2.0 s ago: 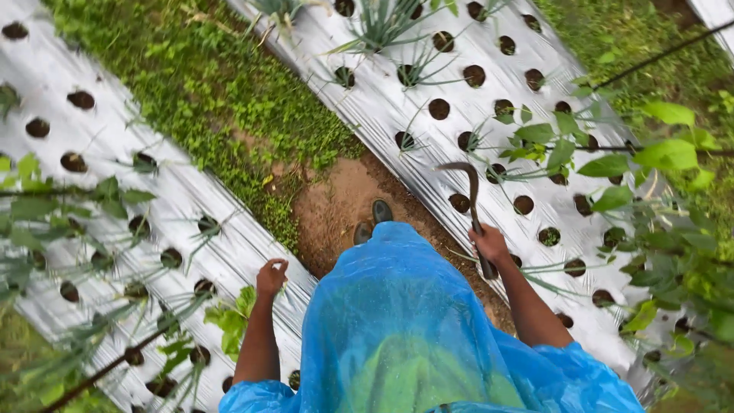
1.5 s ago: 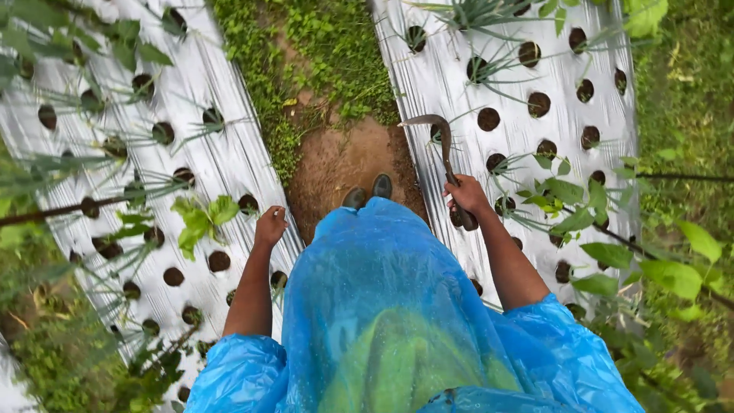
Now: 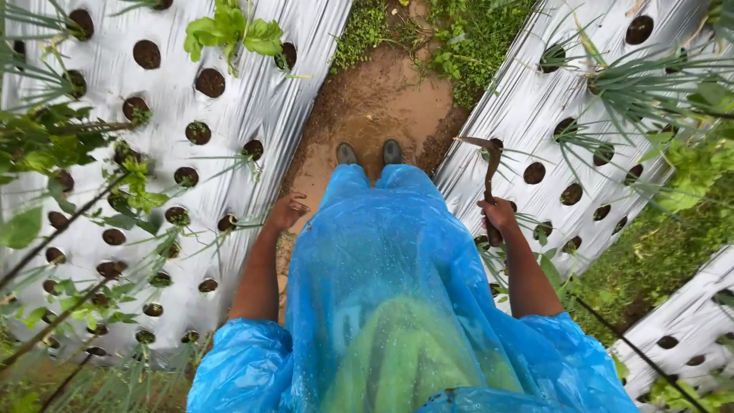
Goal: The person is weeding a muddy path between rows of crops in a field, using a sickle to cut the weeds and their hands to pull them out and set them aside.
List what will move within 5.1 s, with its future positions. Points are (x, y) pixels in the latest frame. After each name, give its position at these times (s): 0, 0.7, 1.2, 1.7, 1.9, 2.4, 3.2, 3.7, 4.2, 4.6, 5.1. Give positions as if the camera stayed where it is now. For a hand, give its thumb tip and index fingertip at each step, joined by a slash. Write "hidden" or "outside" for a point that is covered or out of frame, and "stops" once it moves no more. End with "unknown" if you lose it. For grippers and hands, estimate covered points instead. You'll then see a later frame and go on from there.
curved sickle with a dark handle: (489, 182) (499, 195) (501, 197) (505, 195) (489, 152) (416, 98) (397, 67) (392, 69) (381, 77) (376, 88) (380, 85)
left hand: (308, 209)/(307, 194) (336, 278)/(347, 276) (311, 283)/(318, 282) (291, 251)/(289, 247) (290, 214)/(285, 210) (340, 121)/(342, 119) (358, 74)/(360, 67) (354, 73)/(356, 67) (343, 61)/(349, 45) (349, 61)/(357, 45) (349, 63)/(348, 59)
right hand: (477, 203)/(481, 204) (497, 208)/(500, 212) (497, 226)/(500, 229) (497, 210)/(500, 209) (483, 166)/(485, 170) (415, 114)/(415, 122) (390, 84)/(392, 85) (383, 86)/(385, 84) (375, 95)/(377, 94) stops

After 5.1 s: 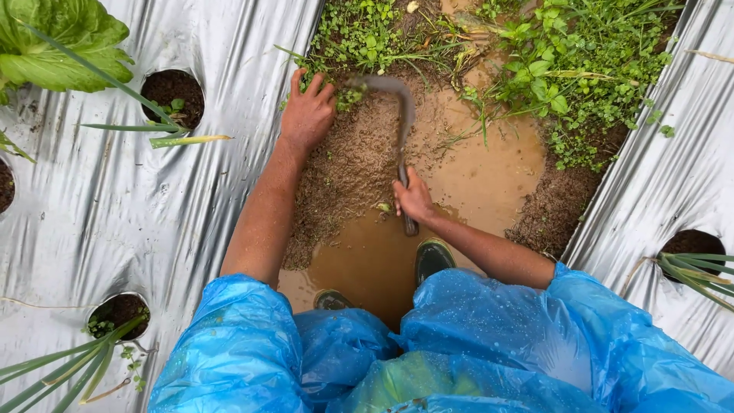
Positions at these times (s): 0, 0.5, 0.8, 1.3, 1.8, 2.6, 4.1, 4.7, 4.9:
curved sickle with a dark handle: (401, 147) (412, 135) (395, 156) (390, 159) (385, 161) (409, 130) (405, 129) (369, 164) (387, 152)
small clump of green weeds: (344, 83) (344, 83) (344, 83) (344, 83) (344, 83) (344, 83) (344, 83) (319, 130) (323, 120)
left hand: (332, 112)/(330, 105) (327, 116)/(325, 110) (326, 114)/(326, 108) (322, 117)/(324, 111) (316, 114)/(319, 110) (309, 112)/(311, 111) (284, 125)/(293, 99) (279, 124)/(285, 99) (279, 124)/(285, 100)
right hand: (396, 178)/(397, 176) (400, 167)/(402, 165) (390, 189)/(392, 187) (387, 193)/(389, 191) (382, 195)/(384, 194) (390, 166)/(393, 158) (390, 170)/(391, 165) (380, 199)/(382, 196) (387, 189)/(389, 186)

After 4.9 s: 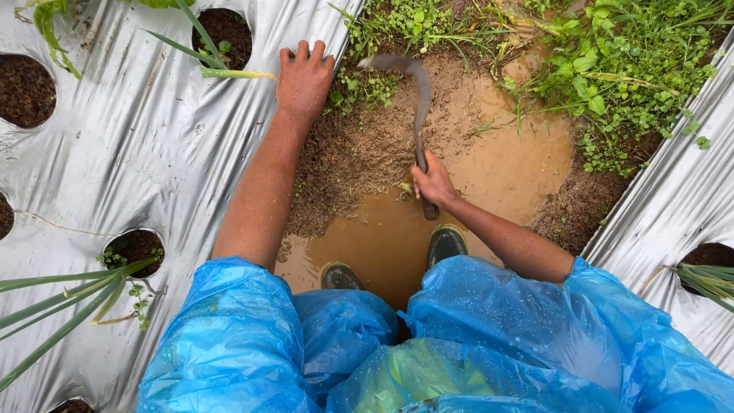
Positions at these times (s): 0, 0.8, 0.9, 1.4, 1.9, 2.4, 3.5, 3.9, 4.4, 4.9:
curved sickle with a dark handle: (419, 130) (404, 139) (413, 136) (435, 126) (433, 126) (436, 127) (424, 150) (421, 156) (408, 171) (428, 114)
small clump of green weeds: (359, 89) (358, 99) (370, 91) (370, 91) (370, 91) (370, 91) (375, 106) (377, 107) (373, 126) (372, 134)
left hand: (315, 87)/(325, 63) (314, 86)/(323, 62) (318, 88)/(331, 60) (344, 86)/(338, 80) (322, 120)/(330, 106) (343, 82)/(345, 78) (327, 92)/(343, 61) (324, 98)/(343, 61) (325, 99)/(343, 60) (333, 91)/(329, 48)
right hand: (413, 167)/(415, 165) (408, 178)/(413, 177) (413, 173)/(418, 172) (426, 166)/(432, 166) (424, 165)/(429, 165) (426, 163)/(430, 164) (422, 186)/(423, 183) (413, 188)/(415, 186) (408, 204)/(409, 202) (414, 146)/(415, 145)

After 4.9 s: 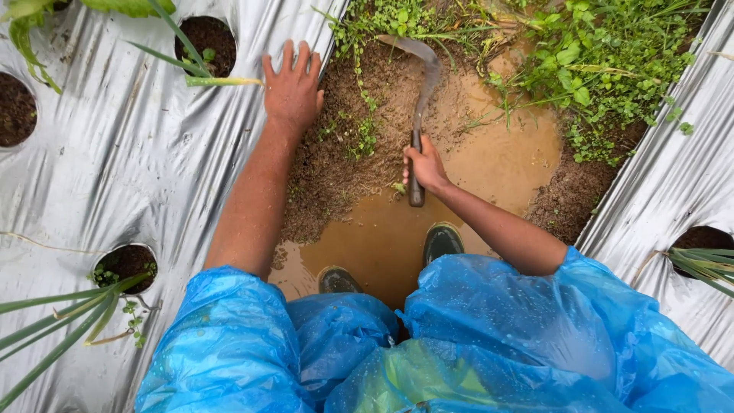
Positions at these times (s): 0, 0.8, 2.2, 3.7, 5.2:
curved sickle with a dark handle: (419, 112) (391, 110) (403, 100) (411, 100) (426, 94)
left hand: (323, 94)/(317, 52) (297, 97)/(318, 52) (298, 92)/(318, 52) stops
right hand: (407, 145)/(408, 144) (378, 137)/(382, 126) (388, 134)/(386, 128) (390, 134)/(390, 137) (403, 126)/(405, 120)

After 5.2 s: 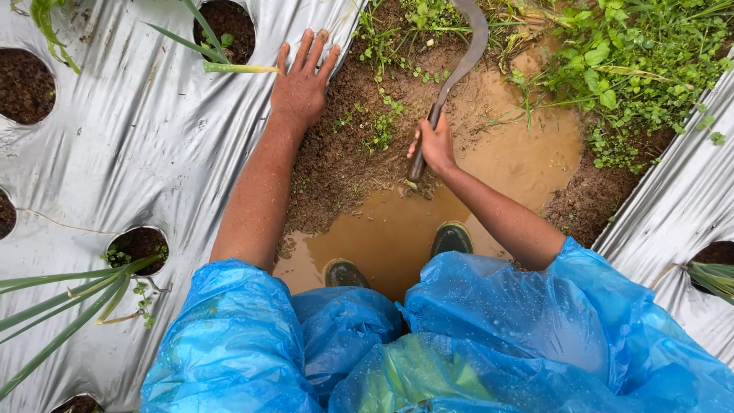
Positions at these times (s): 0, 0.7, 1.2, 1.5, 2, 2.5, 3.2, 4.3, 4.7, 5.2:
curved sickle with a dark handle: (445, 89) (424, 98) (438, 109) (401, 136) (428, 104) (416, 147) (427, 151) (399, 148) (439, 153) (421, 124)
small clump of green weeds: (382, 127) (382, 127) (382, 127) (382, 127) (382, 127) (386, 129) (395, 119) (390, 125) (429, 115) (482, 99)
left hand: (318, 82)/(338, 43) (321, 81)/(338, 43) (320, 83)/(337, 45) (315, 83)/(338, 44) (317, 83)/(337, 45) (350, 107)/(377, 87) (382, 133)/(384, 117) (296, 68)/(283, 47) (306, 75)/(298, 53) (358, 58)/(355, 31)
right hand: (419, 121)/(422, 115) (409, 142)/(410, 134) (422, 143)/(423, 144) (406, 176)/(408, 175) (412, 145)/(412, 139) (418, 189)/(420, 187) (422, 186)/(422, 185) (407, 169)/(410, 176) (453, 173)/(456, 189) (437, 143)/(443, 164)

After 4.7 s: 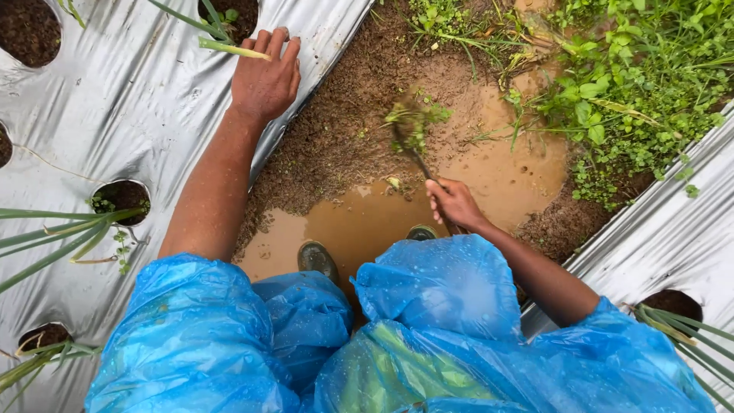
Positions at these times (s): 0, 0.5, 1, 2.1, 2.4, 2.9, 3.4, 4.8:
curved sickle with a dark handle: (417, 161) (402, 130) (504, 131) (474, 98) (501, 95) (467, 102) (445, 112) (464, 101)
small clump of green weeds: (413, 123) (466, 116) stops
left hand: (299, 64)/(293, 42) (350, 57)/(350, 30) (414, 57)/(430, 47) (411, 40)/(405, 36) (410, 46)/(403, 45) (410, 58)/(401, 59) (409, 63)/(400, 63) (394, 79)/(391, 84)
right hand: (428, 183)/(429, 198) (414, 151)/(417, 172) (501, 152)/(493, 163) (455, 140)/(453, 147) (457, 128)/(456, 132) (437, 137)/(438, 140) (428, 140)/(428, 145) (430, 139)/(429, 139)

